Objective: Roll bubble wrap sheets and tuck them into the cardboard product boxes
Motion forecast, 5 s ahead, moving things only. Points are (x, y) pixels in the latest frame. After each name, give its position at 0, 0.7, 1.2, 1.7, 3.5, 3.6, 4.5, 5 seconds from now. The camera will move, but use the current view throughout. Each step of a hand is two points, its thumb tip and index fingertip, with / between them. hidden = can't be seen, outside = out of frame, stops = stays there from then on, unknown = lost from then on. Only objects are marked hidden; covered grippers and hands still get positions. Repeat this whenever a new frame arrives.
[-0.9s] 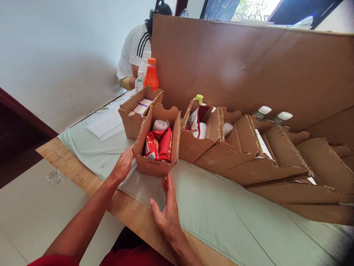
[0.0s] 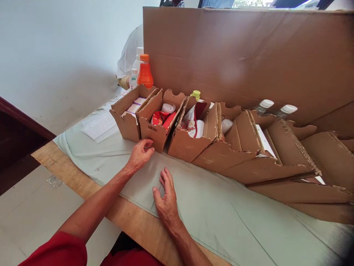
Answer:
cardboard box with white and purple packs: (132, 112) (133, 113) (121, 145) (124, 165) (223, 183) stops
bubble wrap sheet: (103, 127) (103, 127) (103, 127) (103, 127) (109, 142) (121, 169) (199, 228) (195, 224)
left hand: (153, 149)/(154, 144) (121, 120)/(123, 116) (135, 171)/(133, 176) (84, 136)/(100, 132) (113, 152)/(108, 159) (131, 174)/(123, 183) (146, 202)/(147, 197) (149, 193)/(145, 171)
right hand: (156, 188)/(160, 171) (157, 188)/(159, 172) (163, 182)/(163, 172) (147, 211)/(162, 183) unknown

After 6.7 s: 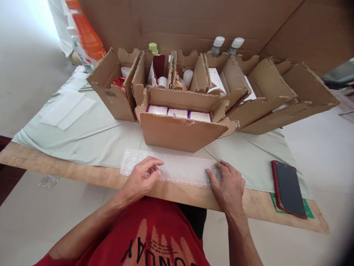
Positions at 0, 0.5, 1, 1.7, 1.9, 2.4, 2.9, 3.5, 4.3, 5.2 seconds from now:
bubble wrap sheet: (171, 168) (173, 169) (152, 165) (149, 164) (148, 163) (149, 164) (148, 164) (148, 163) (187, 110) (185, 114)
left hand: (160, 171)/(164, 166) (176, 183)/(179, 172) (145, 161)/(149, 159) (132, 160)/(130, 146) (134, 158)/(136, 149) (141, 157)/(143, 154) (126, 159)/(123, 157) (127, 161)/(125, 156) (129, 105)/(131, 105) (162, 106)/(154, 104)
right hand: (210, 168)/(214, 166) (213, 170)/(219, 163) (175, 172)/(172, 163) (164, 167)/(161, 162) (165, 163)/(161, 160) (165, 154)/(165, 151) (166, 160)/(172, 164) (167, 162)/(173, 157) (223, 118)/(234, 111) (210, 115)/(219, 111)

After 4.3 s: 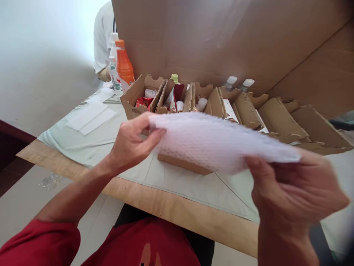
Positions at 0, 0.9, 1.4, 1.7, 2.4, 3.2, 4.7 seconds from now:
cardboard box with white and purple packs: (188, 161) (188, 161) (188, 161) (188, 161) (168, 149) (75, 143) (121, 99)
bubble wrap sheet: (213, 142) (201, 139) (204, 139) (201, 137) (167, 142) (77, 133) (121, 92)
left hand: (162, 129)/(163, 129) (180, 129)/(176, 127) (193, 129)/(189, 134) (165, 143)/(158, 120) (143, 164)/(138, 149) (80, 163)/(52, 154) (129, 138)/(124, 126)
right hand: (245, 154)/(255, 149) (224, 143)/(233, 141) (226, 134)/(221, 141) (251, 164)/(263, 144) (203, 172)/(215, 146) (109, 131)/(117, 112) (133, 151)/(127, 143)

